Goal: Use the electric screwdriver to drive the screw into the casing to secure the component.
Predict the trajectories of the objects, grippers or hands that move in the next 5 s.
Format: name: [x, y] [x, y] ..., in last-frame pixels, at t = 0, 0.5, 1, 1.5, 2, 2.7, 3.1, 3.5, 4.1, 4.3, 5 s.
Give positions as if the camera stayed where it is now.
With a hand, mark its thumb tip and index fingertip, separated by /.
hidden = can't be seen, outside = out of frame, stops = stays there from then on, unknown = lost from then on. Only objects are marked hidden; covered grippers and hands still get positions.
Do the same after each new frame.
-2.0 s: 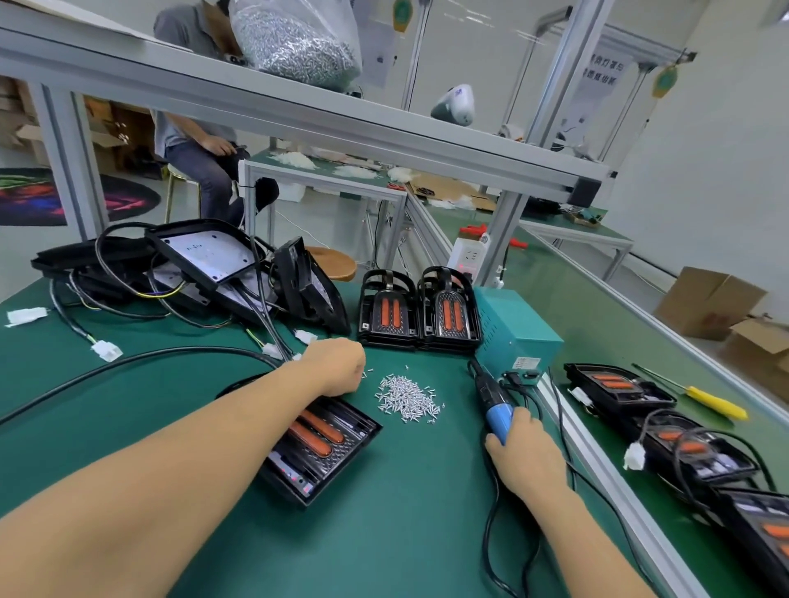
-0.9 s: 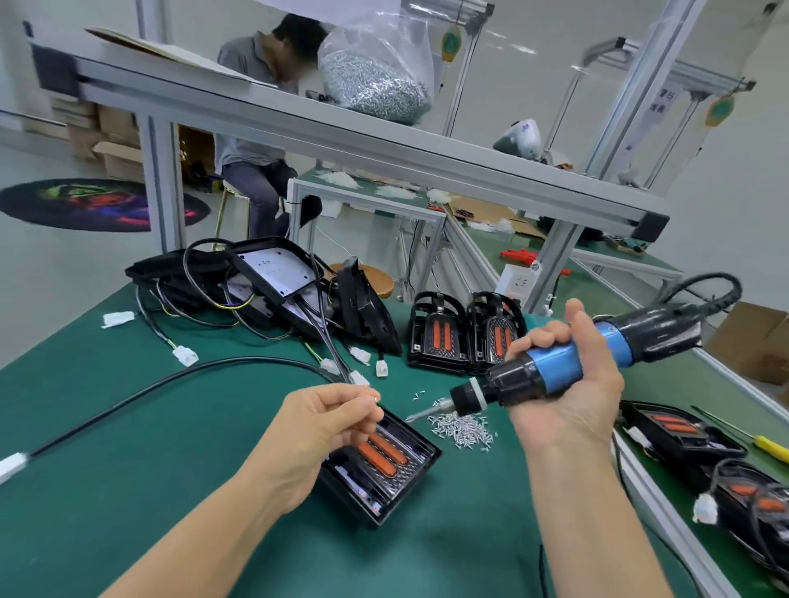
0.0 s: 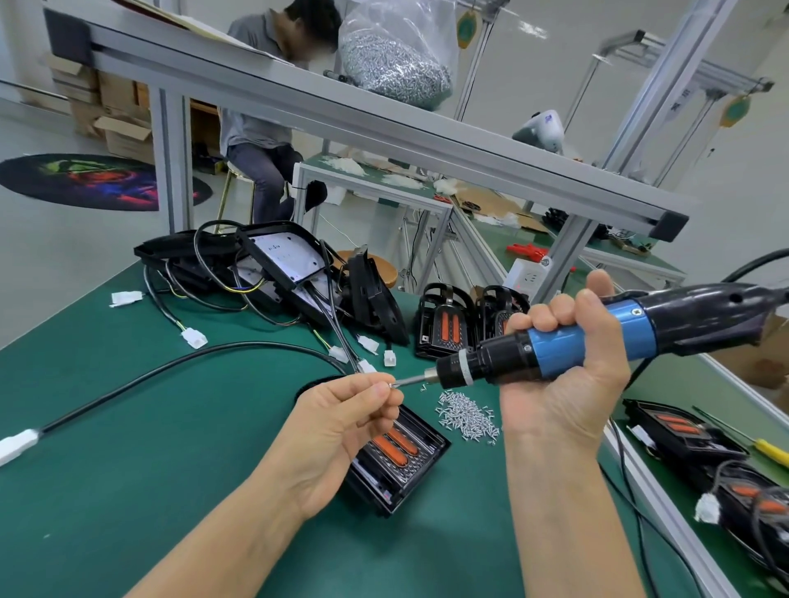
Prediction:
blue and black electric screwdriver: [589, 340] [583, 350] [559, 347] [528, 345] [495, 338] [477, 338] [465, 348] [468, 337] [462, 335] [462, 334] [453, 343]
small silver screw: [393, 385] [389, 372] [392, 383] [384, 391] [365, 396] [355, 400] hidden hidden hidden hidden hidden
left hand: [387, 393]/[401, 387] [385, 381]/[394, 372] [320, 389]/[304, 387] [335, 388]/[341, 392] [349, 382]/[348, 390] [349, 381]/[347, 389] [341, 386]/[341, 393] [349, 381]/[350, 384] stops
right hand: [566, 296]/[588, 276] [555, 306]/[588, 289] [531, 312]/[563, 289] [494, 318]/[525, 293] [465, 313]/[495, 284] [443, 314]/[473, 286] [433, 326]/[459, 297] [435, 311]/[466, 289] [422, 311]/[450, 299] [422, 310]/[450, 303] [411, 323]/[436, 309]

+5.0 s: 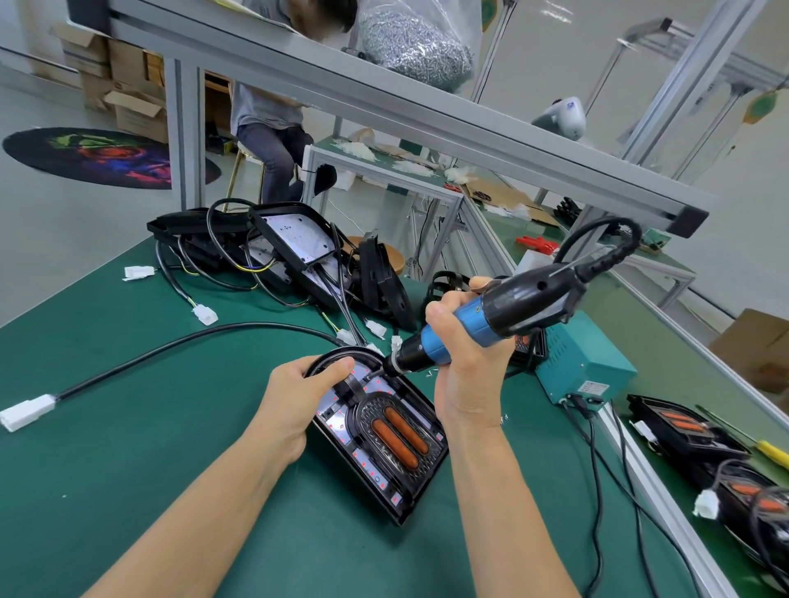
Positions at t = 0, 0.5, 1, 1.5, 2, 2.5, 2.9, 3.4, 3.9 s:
blue and black electric screwdriver: [466, 328] [517, 335] [681, 396] [665, 442] [669, 447] [667, 446] [701, 445] [650, 391] [636, 385]
left hand: [354, 363]/[353, 367] [348, 366]/[350, 370] [335, 371]/[335, 370] [397, 356]/[404, 343] [441, 387]/[453, 398] [449, 392]/[457, 401] [469, 372]/[480, 366] [420, 381]/[428, 375] [421, 392]/[430, 385]
right hand: [425, 307]/[451, 293] [486, 302]/[538, 274] [649, 353]/[693, 344] [644, 399]/[691, 396] [645, 398]/[697, 397] [644, 400]/[692, 397] [679, 393]/[727, 397] [646, 342]/[676, 340] [623, 331]/[658, 330]

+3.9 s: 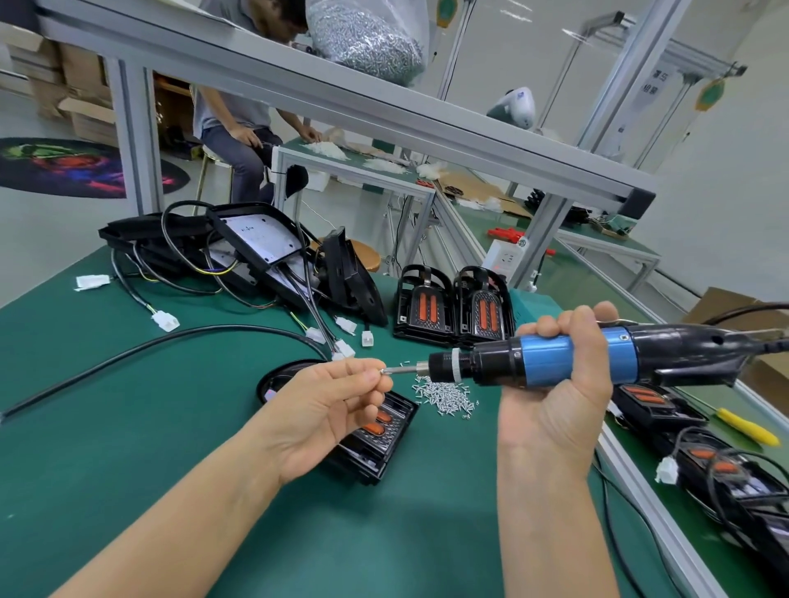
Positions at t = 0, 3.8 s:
blue and black electric screwdriver: [579, 358] [633, 421]
left hand: [381, 382]/[391, 374] [430, 385]/[432, 390]
right hand: [564, 307]/[598, 304] [620, 375]/[656, 378]

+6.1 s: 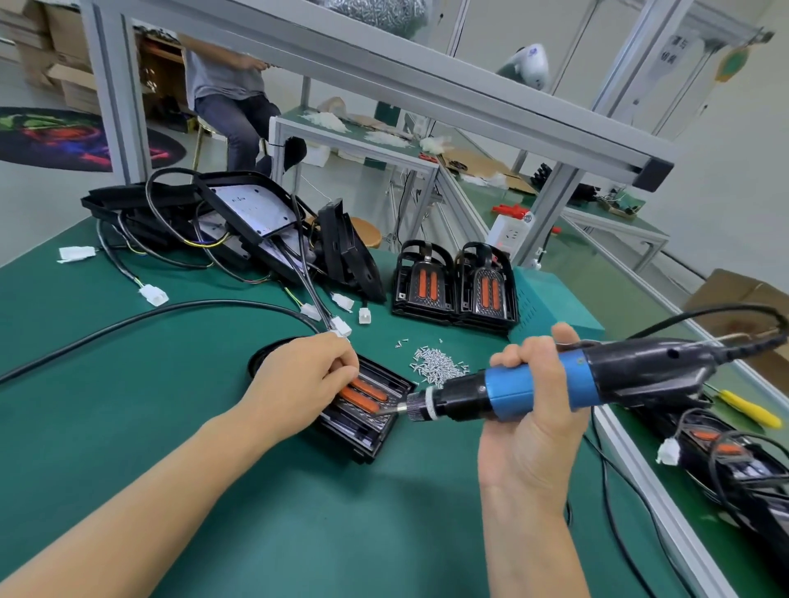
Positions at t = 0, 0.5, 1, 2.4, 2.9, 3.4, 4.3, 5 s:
blue and black electric screwdriver: hidden hidden [555, 381] [539, 336] [439, 332] [358, 325] [472, 305] [529, 390]
left hand: [352, 365]/[354, 376] [412, 349]/[414, 357] [404, 365]/[413, 371] [350, 357]/[352, 363] [276, 369]/[278, 373] [264, 356]/[270, 363] [279, 343]/[280, 352] [391, 335]/[396, 345]

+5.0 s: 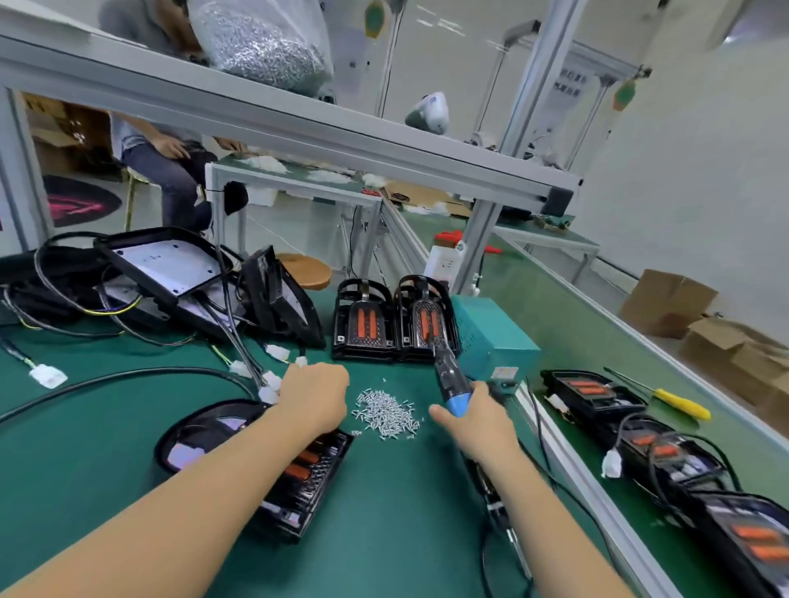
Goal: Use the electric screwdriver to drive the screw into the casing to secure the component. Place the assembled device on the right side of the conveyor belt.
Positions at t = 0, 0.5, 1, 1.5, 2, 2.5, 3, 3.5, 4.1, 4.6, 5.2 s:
black lamp casing with orange strips and cable: [259, 466] [259, 466] [259, 466] [256, 476] [259, 471] [269, 461] [285, 443] [296, 353] [271, 372] [301, 386] [492, 398]
left hand: [327, 385]/[330, 396] [330, 403]/[341, 412] [292, 372]/[310, 373] [187, 430]/[153, 400] [72, 410]/[52, 377] [35, 405]/[52, 394] [73, 353]/[93, 328] [109, 326]/[129, 298] [169, 321]/[162, 300] [243, 315]/[276, 308] [497, 337]/[520, 373]
right hand: [431, 403]/[465, 395] [424, 404]/[460, 401] [283, 437]/[312, 395] [238, 496]/[296, 402] [238, 490]/[303, 416] [254, 474]/[313, 416] [311, 420]/[306, 429] [321, 351]/[305, 353] [300, 371]/[273, 381] [291, 437]/[280, 415] [497, 446]/[479, 415]

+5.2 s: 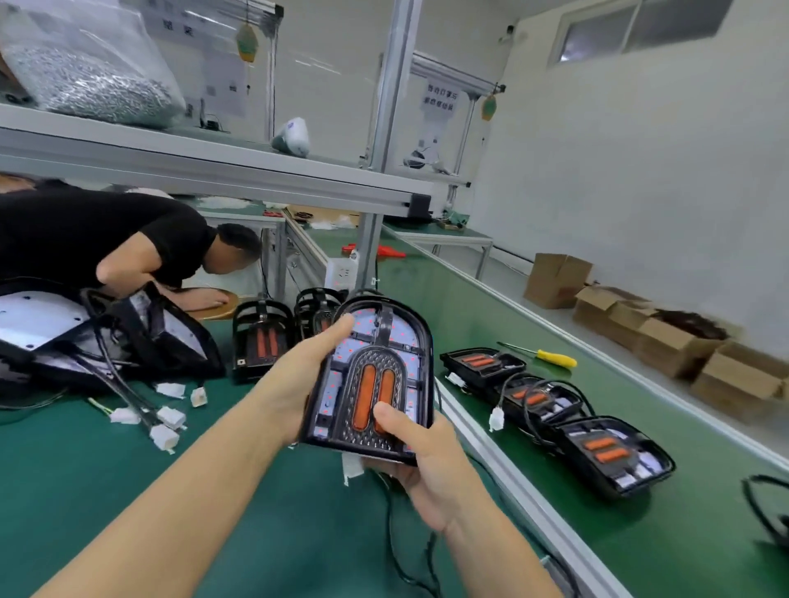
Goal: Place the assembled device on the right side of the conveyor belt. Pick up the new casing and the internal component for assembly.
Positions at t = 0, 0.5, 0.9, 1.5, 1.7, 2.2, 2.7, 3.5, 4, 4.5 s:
black lamp casing with orange strips and cable: [372, 382] [493, 356] [513, 342] [516, 339] [513, 341] [499, 343] stops
left hand: [361, 327]/[391, 356] [469, 363]/[475, 355] [493, 344]/[499, 340] [481, 364]/[475, 325] [475, 382]/[496, 340] [480, 383]/[496, 337] [479, 384]/[491, 341] [428, 377]/[450, 337] [337, 388]/[353, 335] [179, 460]/[175, 385]
right hand: [369, 420]/[361, 399] [485, 373]/[501, 354] [507, 349]/[546, 331] [504, 342]/[549, 351] [507, 343]/[549, 357] [501, 341]/[494, 339] [500, 343]/[491, 342] [493, 344]/[502, 333] [374, 341]/[381, 319] [206, 416]/[224, 386]

